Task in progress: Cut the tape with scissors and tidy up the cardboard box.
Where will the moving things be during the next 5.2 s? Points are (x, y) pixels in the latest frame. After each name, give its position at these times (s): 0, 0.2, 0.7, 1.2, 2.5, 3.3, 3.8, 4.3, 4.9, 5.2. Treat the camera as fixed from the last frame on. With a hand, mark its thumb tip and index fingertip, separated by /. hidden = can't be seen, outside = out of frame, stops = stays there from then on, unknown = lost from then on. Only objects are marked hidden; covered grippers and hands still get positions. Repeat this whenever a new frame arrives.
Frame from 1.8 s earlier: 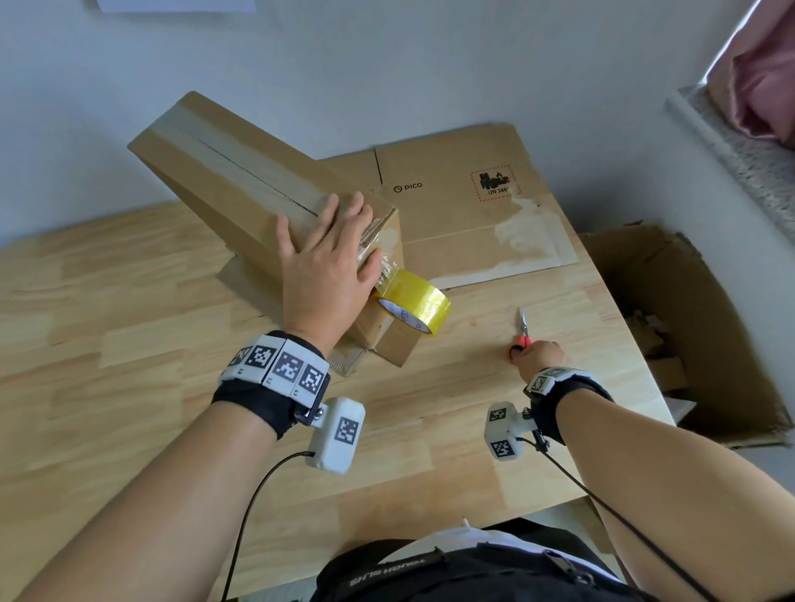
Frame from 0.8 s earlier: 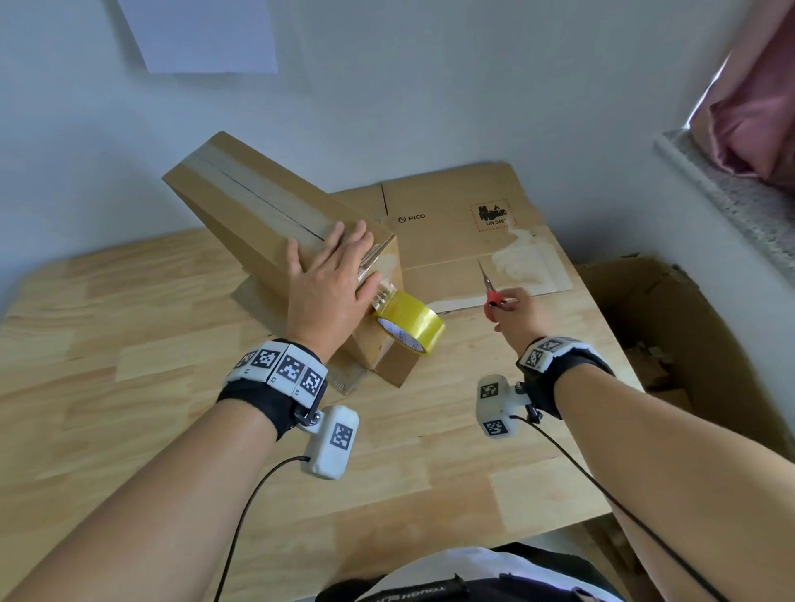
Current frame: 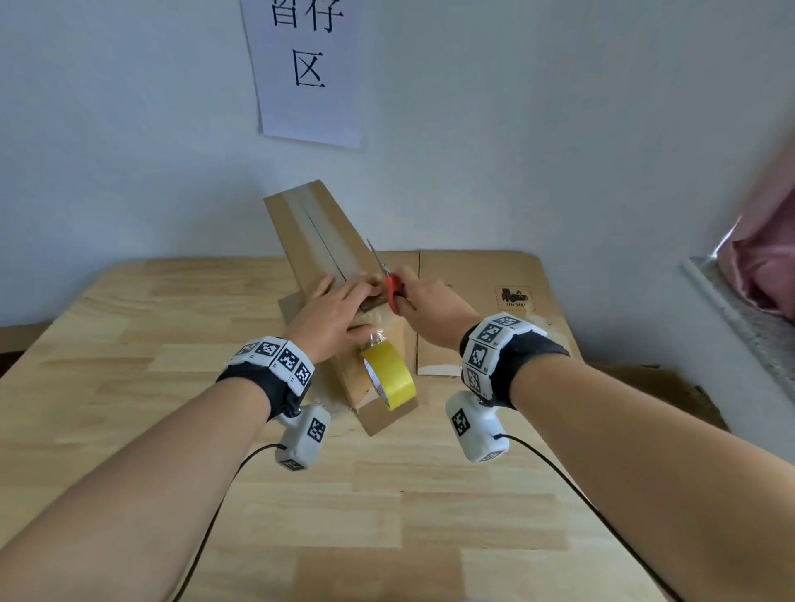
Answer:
red-handled scissors: (390, 283) (393, 288) (387, 284) (391, 287) (392, 287) (433, 337) (422, 335) (406, 330) stops
left hand: (378, 326)/(376, 291) (382, 327)/(379, 296) (348, 337)/(355, 344) (378, 350)/(377, 352) (382, 346)/(382, 344) stops
right hand: (396, 295)/(394, 292) (398, 297)/(398, 293) (392, 291)/(392, 292) (394, 293)/(392, 290) (396, 293)/(396, 292) (436, 355)/(435, 351) (416, 356)/(422, 345) (414, 349)/(397, 329) (419, 343)/(408, 341) (410, 344)/(399, 336)

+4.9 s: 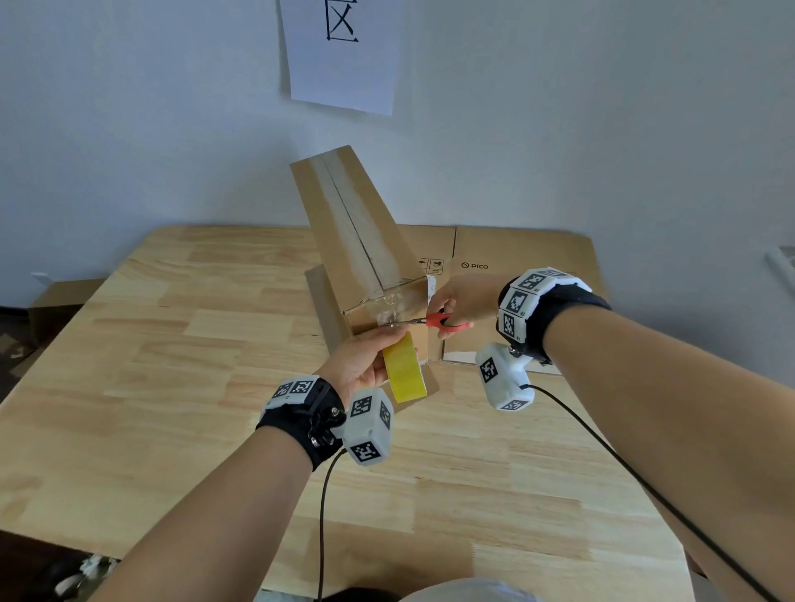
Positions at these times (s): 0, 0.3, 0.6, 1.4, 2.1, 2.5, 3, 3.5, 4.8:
red-handled scissors: (432, 321) (427, 318) (423, 319) (513, 368) (515, 400) (516, 417) stops
yellow tape roll: (402, 367) (400, 363) (398, 359) (397, 381) (461, 382) (520, 371) (589, 430) (579, 444) hidden
left hand: (406, 334)/(409, 332) (403, 330)/(407, 328) (403, 330)/(405, 329) (406, 350)/(412, 346) (455, 359)/(471, 350) (513, 326)/(528, 324) (508, 339)/(519, 322) (472, 348)/(485, 344) (396, 301)/(383, 268)
right hand: (444, 333)/(432, 329) (434, 334)/(423, 324) (425, 334)/(415, 321) (509, 383)/(507, 376) (491, 343)/(481, 341) (517, 339)/(517, 326) (581, 393)/(571, 389) (569, 417)/(573, 397) (395, 268)/(395, 246)

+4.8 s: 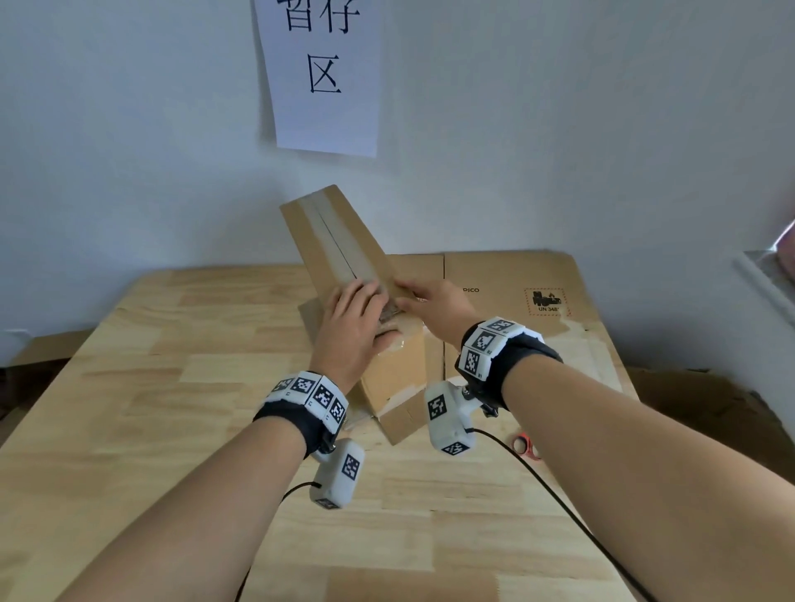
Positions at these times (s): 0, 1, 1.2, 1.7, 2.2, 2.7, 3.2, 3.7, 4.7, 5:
brown cardboard box: (355, 304) (354, 304) (356, 308) (346, 306) (341, 304) (329, 302) (317, 308) (317, 309) (328, 311) (330, 307)
left hand: (400, 332)/(384, 301) (394, 367)/(381, 305) (392, 336)/(382, 283) (348, 298)/(366, 276) (324, 255)/(336, 238) (322, 265)/(337, 243) (328, 283)/(344, 258) (273, 263)/(290, 245) (236, 246)/(248, 249) (241, 236)/(260, 254)
right hand: (397, 300)/(395, 279) (404, 305)/(397, 281) (404, 303)/(398, 277) (379, 291)/(403, 279) (380, 293)/(398, 282) (317, 326)/(348, 259) (358, 314)/(352, 255) (346, 322)/(352, 260) (350, 321)/(359, 262) (353, 304)/(383, 257)

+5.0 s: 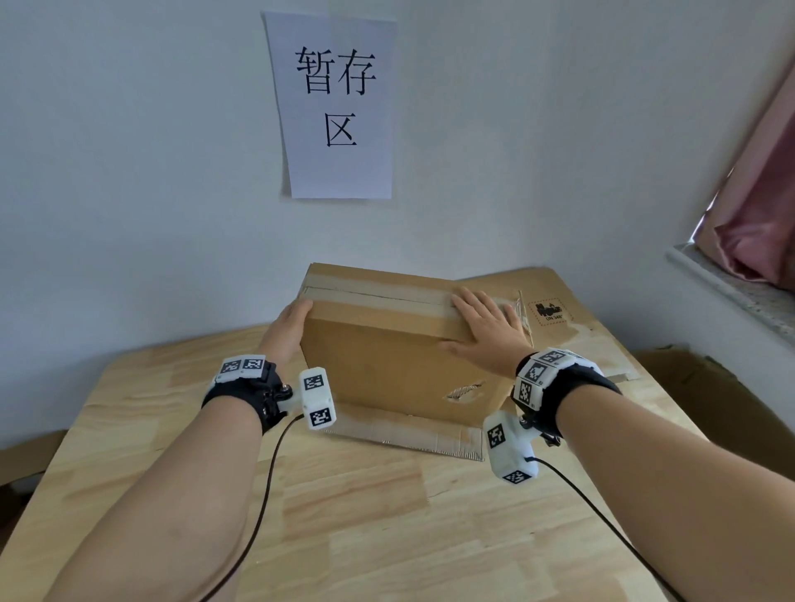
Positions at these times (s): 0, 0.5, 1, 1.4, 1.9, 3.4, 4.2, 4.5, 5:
brown cardboard box: (404, 350) (450, 340) (499, 326) (490, 320) (507, 309) (519, 300) (534, 317) (534, 320) (533, 329)
left hand: (311, 294)/(317, 309) (389, 281)/(353, 262) (479, 290)/(459, 213) (366, 283)/(337, 270) (416, 302)/(386, 283) (551, 285)/(579, 266) (481, 277)/(493, 259) (452, 275)/(466, 229) (467, 276)/(454, 237)
right hand: (439, 341)/(452, 292) (500, 328)/(507, 286) (504, 244)/(522, 216) (530, 214)/(542, 197) (590, 196)/(598, 190) (593, 197)/(601, 219) (662, 273)/(646, 286) (662, 284)/(652, 300) (655, 290)/(644, 294)

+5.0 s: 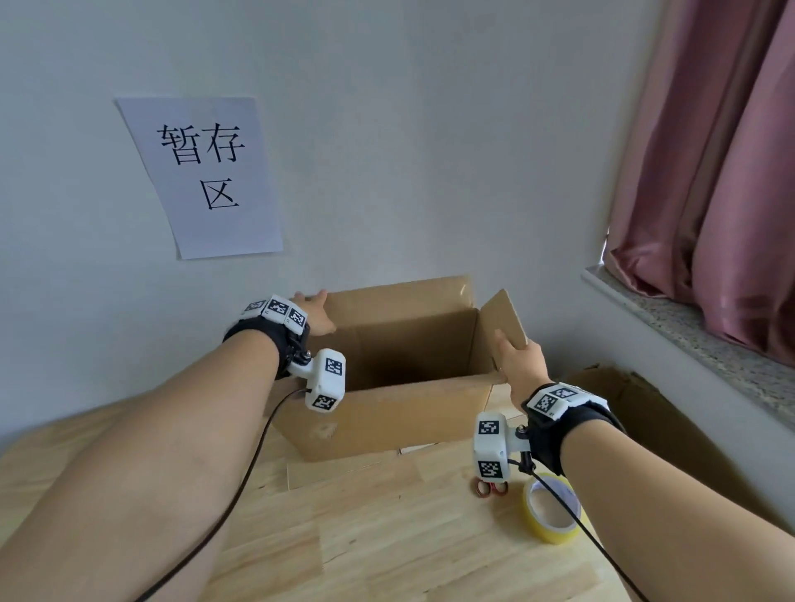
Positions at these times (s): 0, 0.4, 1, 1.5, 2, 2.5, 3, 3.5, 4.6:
brown cardboard box: (395, 379) (389, 375) (379, 377) (369, 377) (354, 348) (348, 362) (359, 351) (293, 349) (106, 383)
left hand: (328, 331)/(321, 292) (300, 349)/(296, 313) (265, 392)/(258, 408) (249, 405)/(251, 411) (354, 298)/(367, 252) (367, 263)/(352, 279) (329, 261)/(335, 245) (211, 386)/(263, 347) (24, 388)/(56, 365)
right hand: (500, 331)/(496, 334) (493, 332)/(487, 340) (479, 352)/(481, 368) (466, 342)/(472, 358) (409, 320)/(417, 333) (409, 329)/(420, 332) (432, 330)/(436, 340) (342, 327)/(350, 344) (198, 323)/(210, 338)

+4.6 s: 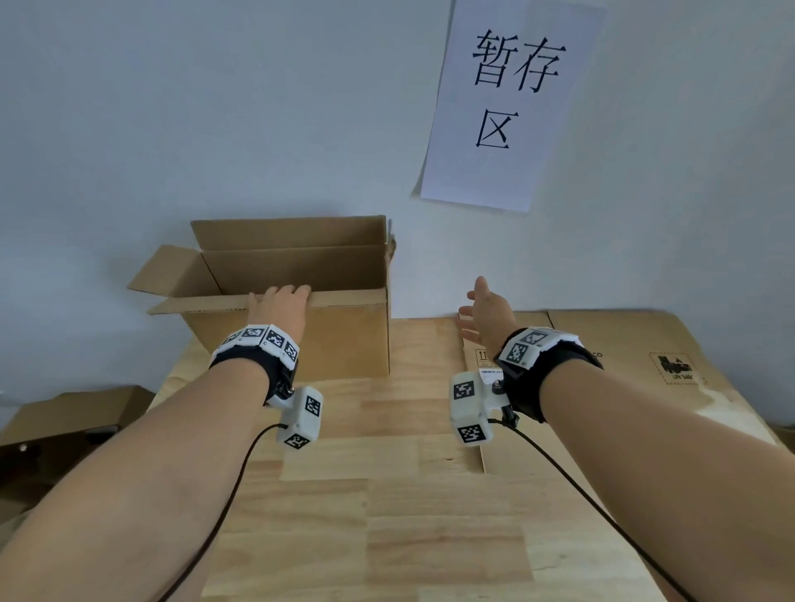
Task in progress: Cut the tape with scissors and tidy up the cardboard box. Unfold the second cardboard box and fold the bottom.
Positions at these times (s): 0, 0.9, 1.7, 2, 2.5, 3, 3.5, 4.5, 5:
flattened PICO cardboard box: (602, 366) (602, 366) (602, 366) (602, 366) (616, 376) (644, 346) (729, 239) (693, 231) (708, 303)
left hand: (289, 304)/(308, 284) (400, 347)/(439, 307) (495, 447)/(475, 431) (501, 435)/(491, 441) (529, 384)/(506, 388) (580, 352)/(568, 335) (665, 285)/(676, 268) (653, 180)/(671, 151) (579, 315)/(531, 273)
right hand: (475, 280)/(463, 297) (541, 347)/(522, 363) (767, 432)/(728, 445) (721, 441)/(702, 459) (709, 446)/(704, 457) (757, 404)/(744, 404) outside outside outside

